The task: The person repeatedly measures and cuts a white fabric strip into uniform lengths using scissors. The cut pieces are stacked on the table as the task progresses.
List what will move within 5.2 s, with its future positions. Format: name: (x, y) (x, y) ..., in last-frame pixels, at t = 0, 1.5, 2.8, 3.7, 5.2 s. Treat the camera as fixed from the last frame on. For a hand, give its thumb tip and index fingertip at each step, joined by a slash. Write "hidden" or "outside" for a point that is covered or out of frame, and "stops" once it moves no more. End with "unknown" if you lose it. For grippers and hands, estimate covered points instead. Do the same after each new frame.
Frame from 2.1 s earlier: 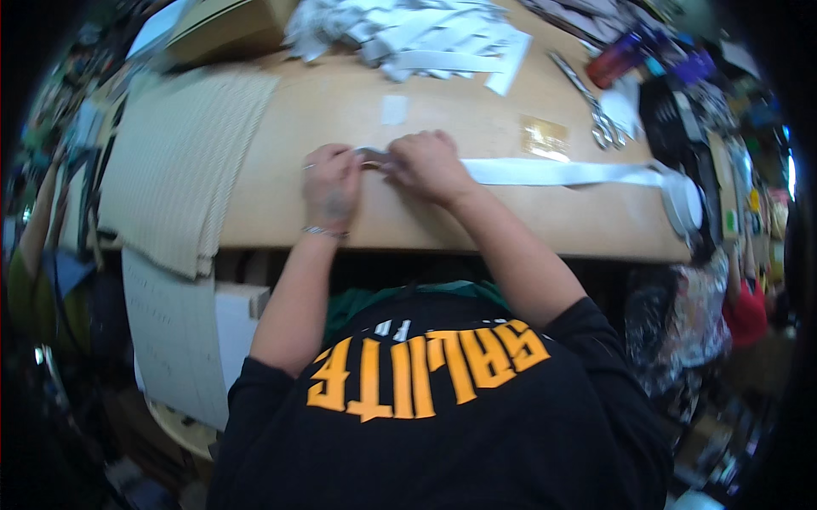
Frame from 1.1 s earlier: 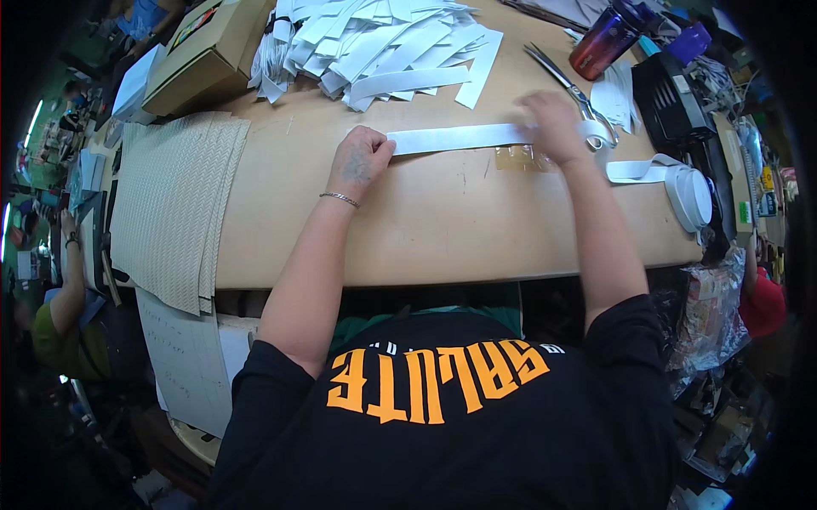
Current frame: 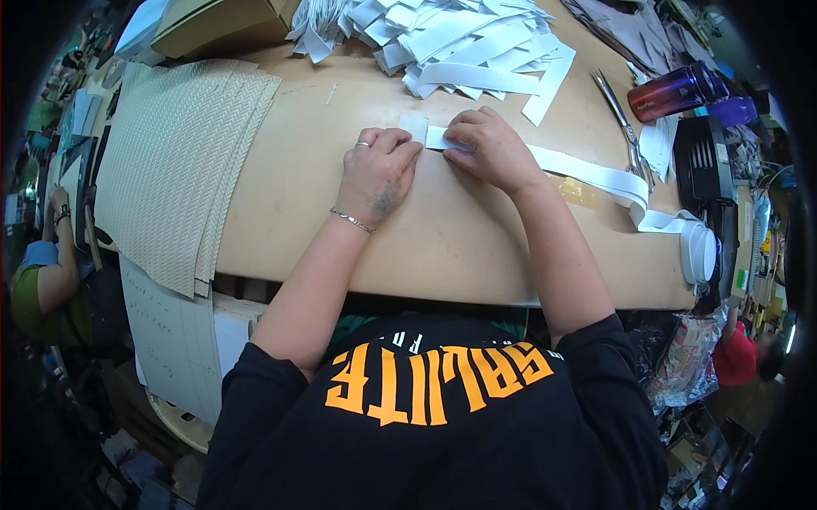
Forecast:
left hand: (413, 156)/(417, 147) (413, 157)/(423, 144) (413, 159)/(423, 143) (414, 166)/(433, 143) (411, 158)/(424, 141)

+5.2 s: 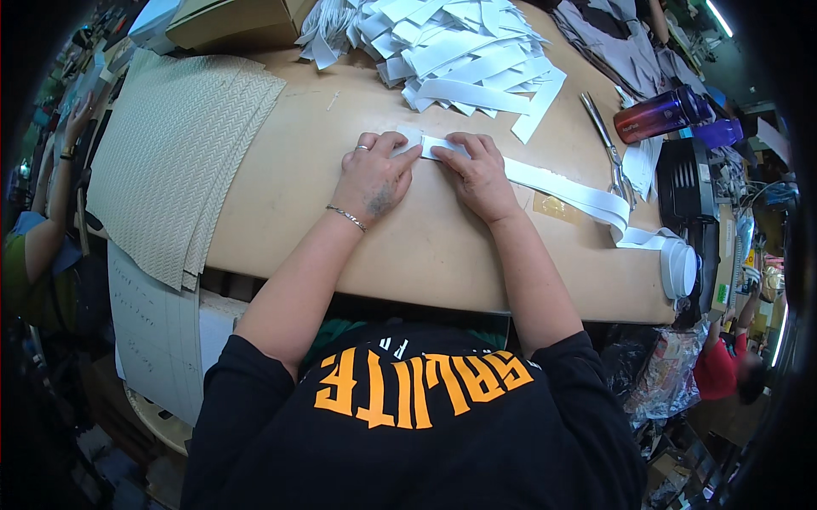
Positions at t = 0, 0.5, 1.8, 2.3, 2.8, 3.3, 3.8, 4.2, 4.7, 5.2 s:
long white fabric strip with roll: (557, 186) (557, 186) (564, 190) (530, 166) (553, 184) (564, 193) stops
right hand: (450, 169)/(436, 153) (448, 168)/(433, 151) (439, 160)/(435, 143) (510, 185)/(514, 146) (572, 198)/(572, 182) (493, 178)/(486, 162) (483, 169)/(470, 156) (479, 172)/(460, 157) stops

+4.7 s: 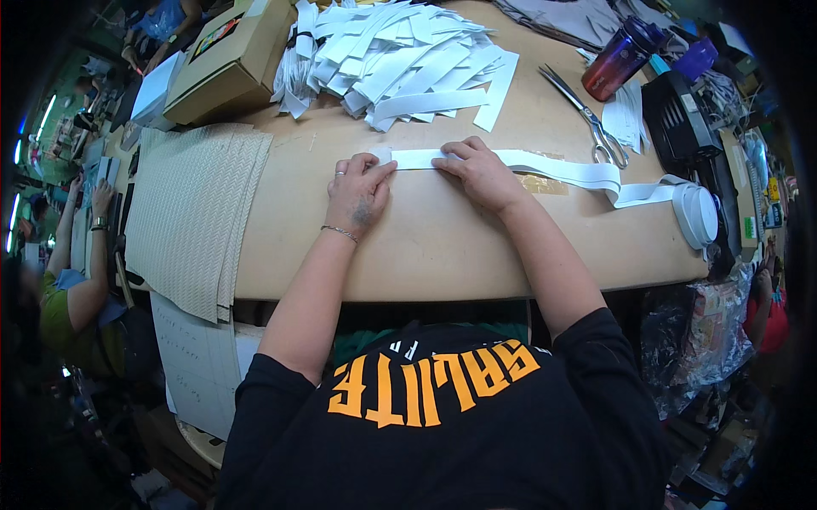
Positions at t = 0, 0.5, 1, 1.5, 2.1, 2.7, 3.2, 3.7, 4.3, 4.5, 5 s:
large silver scissors: (590, 117) (590, 117) (590, 117) (590, 117) (590, 117) (602, 117) (563, 260) (538, 250) (535, 226) stops
long white fabric strip with roll: (543, 164) (543, 167) (551, 165) (510, 167) (565, 171) (543, 169) stops
left hand: (380, 185)/(393, 167) (384, 184)/(394, 168) (436, 143)/(440, 140) (448, 159)/(446, 153) (455, 162)/(453, 151) stops
right hand: (457, 171)/(438, 163) (457, 174)/(442, 165) (442, 175)/(437, 170) (521, 181)/(519, 174) (585, 140)/(586, 135) (618, 146)/(623, 140) (564, 300)/(553, 315) (542, 280)/(529, 311) (534, 254)/(527, 292) (532, 251)/(525, 290) (519, 256)/(525, 291)

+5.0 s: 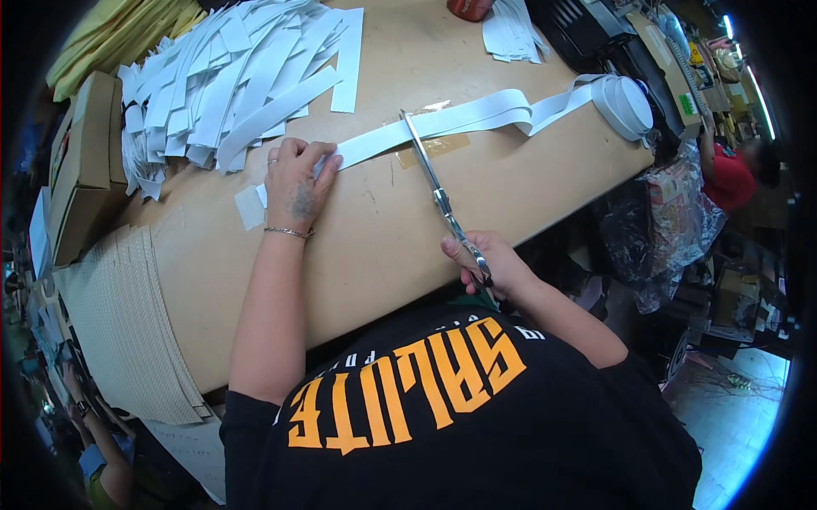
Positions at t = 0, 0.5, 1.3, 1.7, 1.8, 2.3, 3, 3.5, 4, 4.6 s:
large silver scissors: (442, 201) (447, 200) (468, 43) stops
long white fabric strip with roll: (437, 124) (487, 113) (487, 113) (489, 111) (487, 111) (515, 103) (526, 140) (468, 196) (460, 221) (461, 220)
short white fabric piece: hidden (353, 151) (343, 157) (334, 162) (332, 163) outside hidden hidden hidden hidden
left hand: (336, 159)/(330, 150) (336, 159)/(330, 150) (332, 163)/(325, 153) (336, 165)/(328, 151) (336, 163)/(327, 146) (209, 25)/(200, 32) (405, 195)/(401, 183) (340, 288)/(339, 280) (333, 252)/(330, 245) (337, 244)/(336, 240)
right hand: (437, 238)/(460, 266) (454, 232)/(463, 266) (487, 72)/(485, 52) (397, 157)/(389, 135) (397, 156)/(388, 135) (445, 140)/(435, 115) (417, 192)/(420, 180) (358, 281)/(355, 273) (353, 247)/(350, 236) (355, 239)/(355, 232)

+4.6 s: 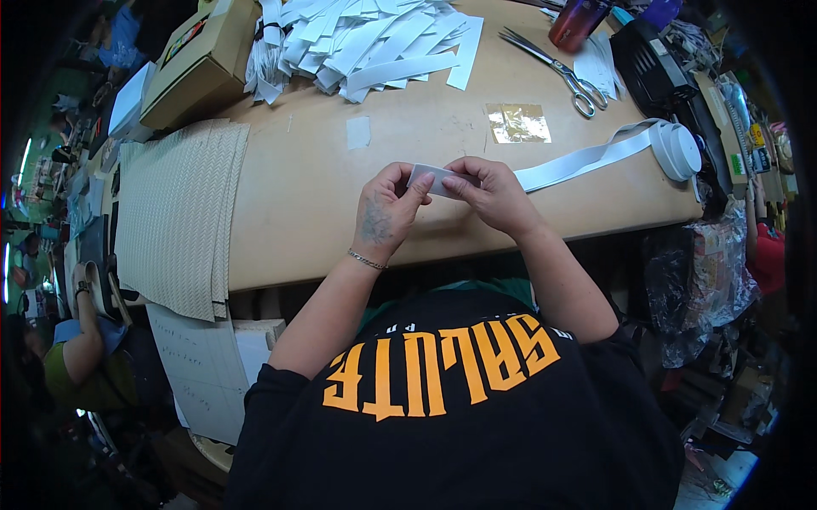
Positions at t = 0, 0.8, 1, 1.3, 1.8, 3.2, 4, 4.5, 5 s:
long white fabric strip with roll: (539, 176) (502, 121) (514, 139) (531, 136) (526, 135) (530, 132) (533, 130) (510, 122) (513, 121)
left hand: (430, 175)/(426, 177) (361, 129)/(362, 134) (374, 145)/(372, 148) (377, 154)/(371, 141) (387, 156)/(390, 143) (387, 157)/(384, 138) (385, 158)/(381, 138) (381, 160)/(376, 139) (372, 159)/(372, 140)
right hand: (444, 180)/(443, 179) (367, 134)/(373, 124) (397, 145)/(401, 134) (400, 130)/(405, 123) (404, 128)/(407, 122) (402, 127)/(408, 123) (401, 128)/(407, 115) (540, 128)/(521, 107) (540, 119)/(536, 105)

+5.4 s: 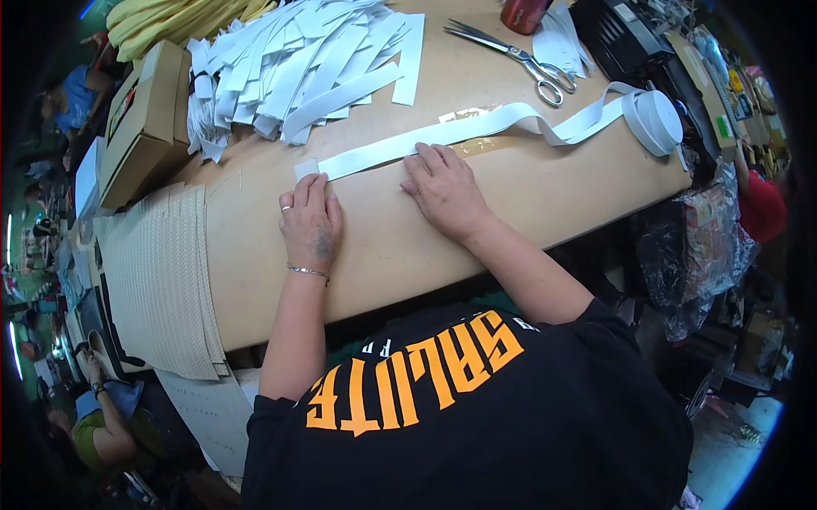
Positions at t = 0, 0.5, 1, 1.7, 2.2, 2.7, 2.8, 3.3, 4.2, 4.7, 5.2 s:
large silver scissors: (520, 55) (520, 55) (520, 55) (517, 58) (578, 88) (503, 230) (499, 222) (486, 184) (493, 208) stops
left hand: (329, 198)/(324, 178) (329, 196)/(322, 175) (399, 150)/(402, 137) (404, 153)/(404, 138) stops
right hand: (410, 183)/(413, 160) (432, 172)/(417, 149) (421, 172)/(412, 158) (546, 87)/(548, 77) (572, 137)/(581, 141) (512, 259)/(514, 286) (509, 248)/(511, 278) (487, 201)/(498, 239) (500, 231)/(504, 267) (492, 226)/(502, 264) (483, 232)/(502, 264)

